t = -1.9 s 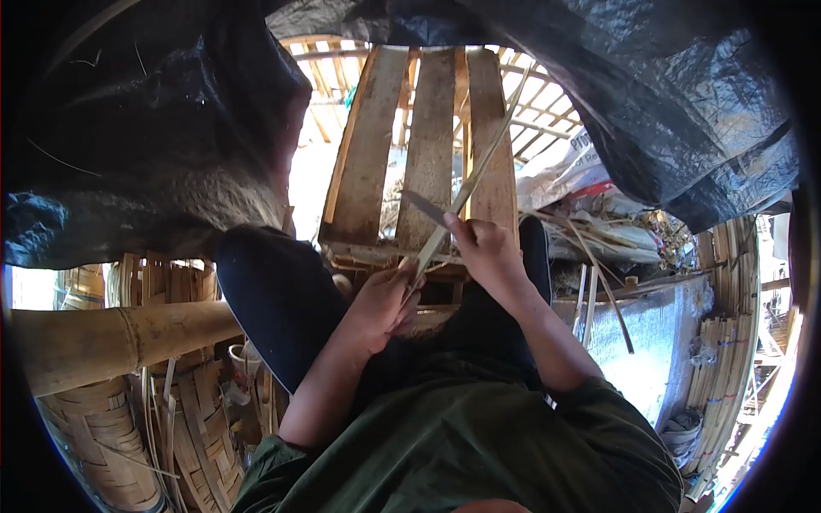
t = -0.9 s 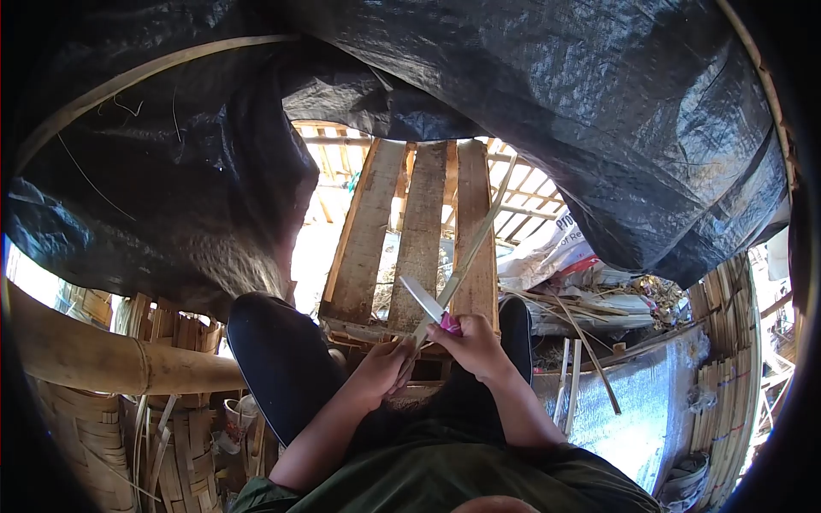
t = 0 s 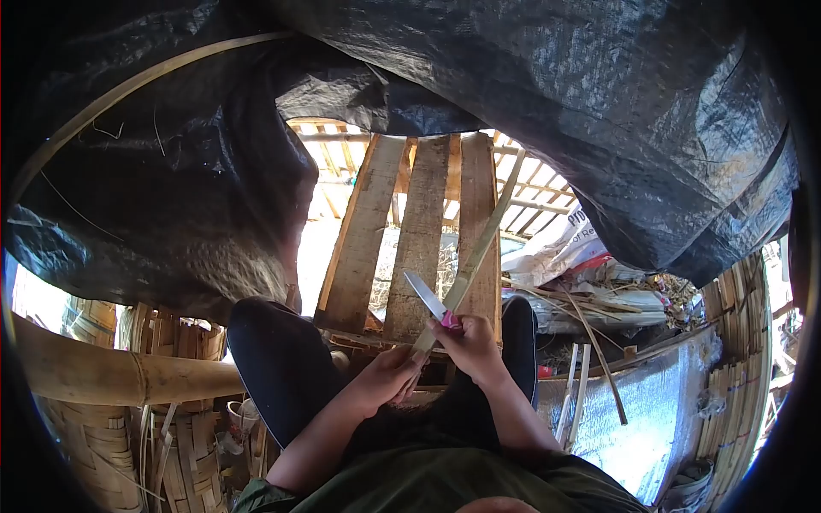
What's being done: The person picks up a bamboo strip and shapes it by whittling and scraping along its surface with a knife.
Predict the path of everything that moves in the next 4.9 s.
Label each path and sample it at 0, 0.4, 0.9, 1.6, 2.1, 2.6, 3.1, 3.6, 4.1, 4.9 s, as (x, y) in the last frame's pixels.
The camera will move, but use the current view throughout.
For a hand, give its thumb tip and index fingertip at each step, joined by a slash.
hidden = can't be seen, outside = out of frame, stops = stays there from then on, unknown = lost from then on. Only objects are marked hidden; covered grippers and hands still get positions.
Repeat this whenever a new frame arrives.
long flat bamboo strip: (467, 269) (468, 273) (465, 277) (443, 280) (449, 267) (462, 266) (459, 264) (456, 274) (455, 279) (441, 284)
knife with pink handle: (440, 312) (442, 313) (445, 309) (431, 309) (433, 301) (445, 283) (442, 284) (428, 314) (448, 296) (440, 295)
left hand: (422, 354)/(424, 369) (423, 365)/(423, 367) (418, 379)/(417, 361) (377, 340)/(401, 358) (393, 337)/(407, 364) (405, 334)/(415, 359) (404, 327)/(410, 356) (404, 329)/(408, 355) (398, 347)/(404, 371) (390, 353)/(395, 376)
right hand: (432, 325)/(441, 339) (433, 324)/(444, 339) (435, 321)/(442, 338) (423, 317)/(435, 335) (430, 305)/(442, 321) (456, 285)/(464, 299) (456, 286)/(465, 299) (443, 307)/(457, 320) (456, 296)/(470, 317) (440, 303)/(459, 330)

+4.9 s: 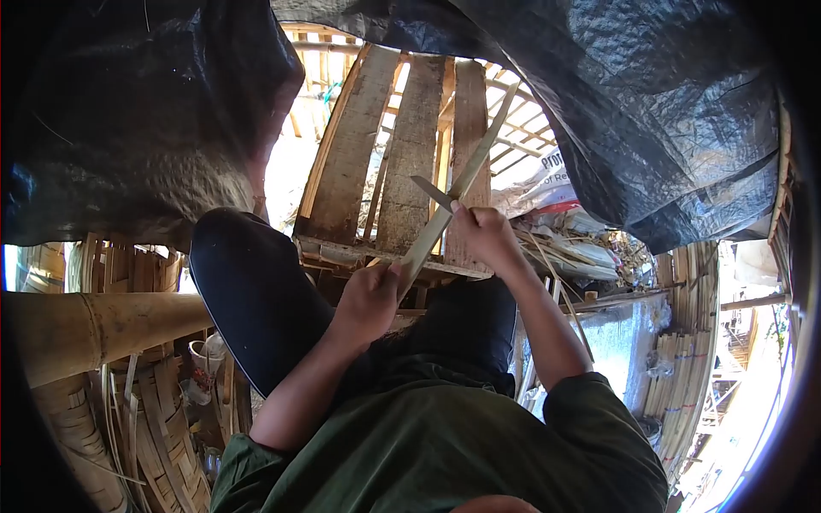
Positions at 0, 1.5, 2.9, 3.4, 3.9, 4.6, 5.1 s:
long flat bamboo strip: (457, 190) (468, 183) (474, 188) (467, 186) (459, 174) (448, 149) (426, 163)
knife with pink handle: (448, 204) (435, 219) (451, 221) (439, 224) (443, 189) (410, 182) (399, 185)
left hand: (396, 264)/(398, 293) (398, 258)/(408, 282) (412, 253)/(415, 286) (409, 257)/(414, 282) (400, 250)/(408, 280) (378, 185)/(372, 210) (366, 194)/(365, 226)
right hand: (449, 213)/(463, 244) (444, 220)/(452, 246) (462, 220)/(466, 248) (445, 226)/(457, 254) (431, 211)/(440, 225) (433, 181)/(438, 217) (418, 180)/(421, 221)

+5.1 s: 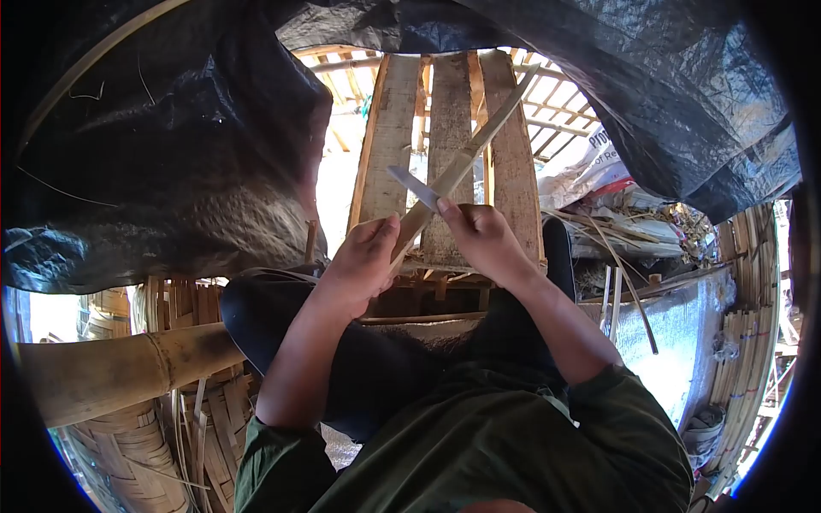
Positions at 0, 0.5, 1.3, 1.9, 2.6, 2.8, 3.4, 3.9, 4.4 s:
long flat bamboo strip: (453, 176) (450, 179) (454, 172) (458, 178) (467, 172) (470, 175) (474, 174) (463, 176) (457, 179)
knife with pink handle: (432, 200) (415, 217) (408, 220) (439, 186) (427, 209) (420, 227) (420, 235) (400, 257) (396, 252)
left hand: (397, 216)/(402, 247) (391, 227)/(398, 253) (389, 225)/(406, 245) (394, 226)/(408, 247) (403, 230)/(422, 239) (413, 231)/(426, 253) (413, 228)/(438, 239) (411, 232)/(433, 243) (409, 230)/(437, 236)
right hand: (450, 194)/(461, 232) (439, 201)/(448, 231) (433, 206)/(444, 241) (448, 198)/(454, 231) (434, 223)/(437, 250) (437, 226)/(440, 257) (437, 239)/(438, 262) (411, 259)/(412, 276) (408, 258)/(407, 278)

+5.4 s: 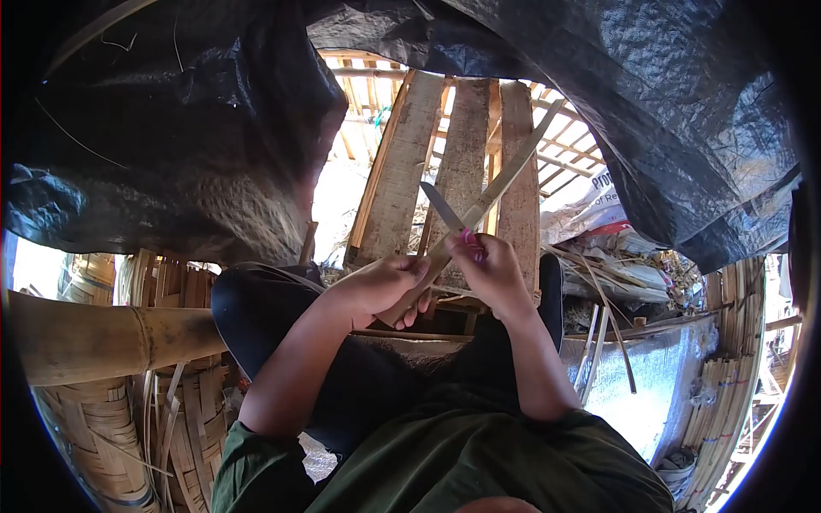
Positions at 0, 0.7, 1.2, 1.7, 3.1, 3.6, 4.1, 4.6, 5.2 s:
long flat bamboo strip: (477, 212) (482, 203) (476, 209) (479, 204) (494, 191) (499, 189) (494, 198) (499, 197) (486, 209)
knife with pink handle: (460, 230) (484, 203) (471, 215) (469, 216) (481, 205) (478, 216) (482, 203) (493, 205) (452, 241)
left hand: (428, 259)/(437, 284) (425, 254)/(424, 287) (425, 261)/(423, 291) (421, 263)/(414, 301) (435, 247)/(431, 283) (436, 249)/(439, 278) (433, 255)/(427, 296) stops
right hand: (455, 238)/(459, 256) (483, 215)/(494, 246) (476, 216)/(486, 249) (477, 216)/(488, 253) (478, 218)/(486, 254) (487, 214)/(495, 255) (489, 203)/(499, 245) (486, 219)/(494, 254) (474, 236)/(481, 265)

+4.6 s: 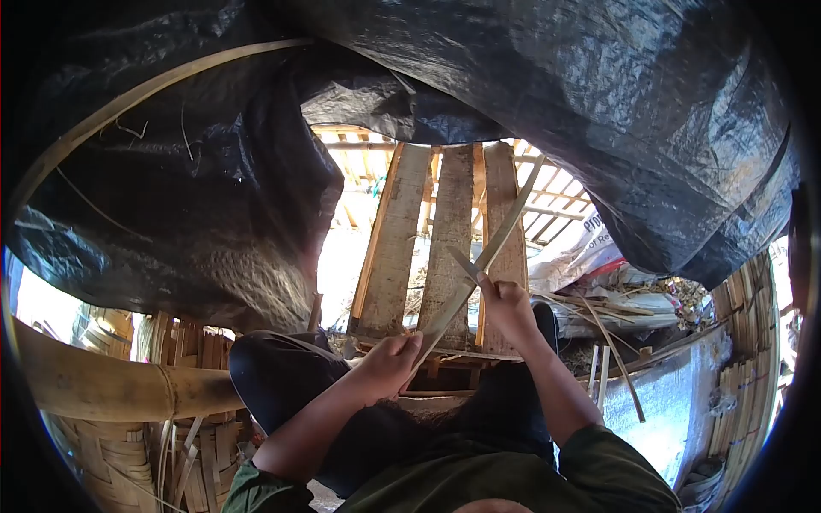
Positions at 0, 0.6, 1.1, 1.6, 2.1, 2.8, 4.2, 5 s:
long flat bamboo strip: (478, 269) (468, 281) (455, 292) (453, 284) (464, 276) (464, 288) (455, 290) (452, 296)
knife with pink handle: (477, 274) (441, 310) (455, 293) (438, 308) (441, 301) (469, 281) stops
right hand: (470, 288)/(482, 318) (460, 305)/(470, 329) (466, 296)/(477, 324) (451, 303)/(462, 331) (452, 300)/(464, 329) (471, 284)/(486, 316) (469, 278)/(478, 317) (464, 283)/(475, 318)

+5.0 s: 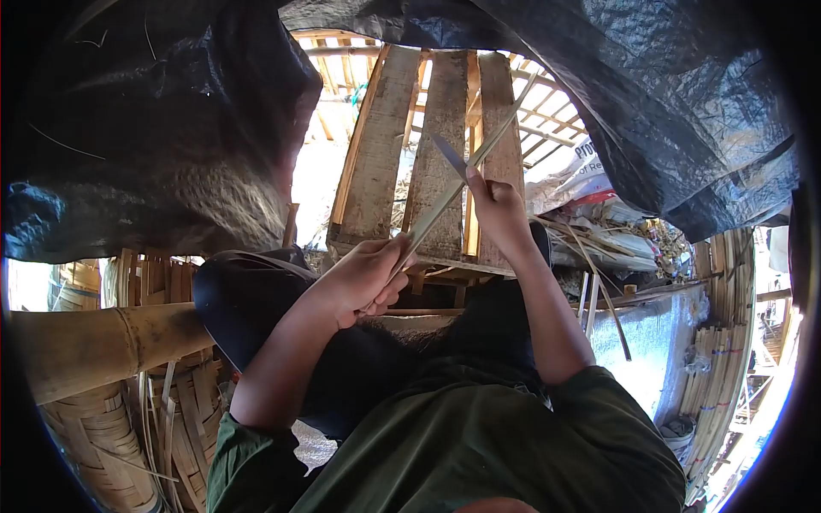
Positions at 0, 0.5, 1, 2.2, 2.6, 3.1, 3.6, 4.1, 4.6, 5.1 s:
long flat bamboo strip: (454, 189) (460, 176) (467, 181) (501, 194) (490, 189) (486, 186) (491, 187) (485, 186) (480, 203) (480, 203)
knife with pink handle: (466, 172) (457, 180) (459, 183) (474, 210) (477, 201) (471, 220) (458, 228) (455, 230) (469, 211) (470, 216)
left hand: (404, 235)/(409, 268) (403, 236)/(405, 270) (412, 235)/(412, 271) (434, 277)/(433, 304) (414, 269)/(421, 298) (415, 261)/(426, 289) (422, 265)/(433, 293) (422, 261)/(432, 287) (419, 270)/(428, 297) (415, 280)/(424, 307)
right hand: (463, 180)/(474, 221) (461, 183)/(468, 221) (464, 186)/(468, 222) (465, 220)/(475, 239) (480, 209)/(484, 238) (470, 213)/(475, 245) (468, 225)/(473, 240) (471, 216)/(476, 242) (477, 208)/(483, 233) (475, 219)/(482, 244)

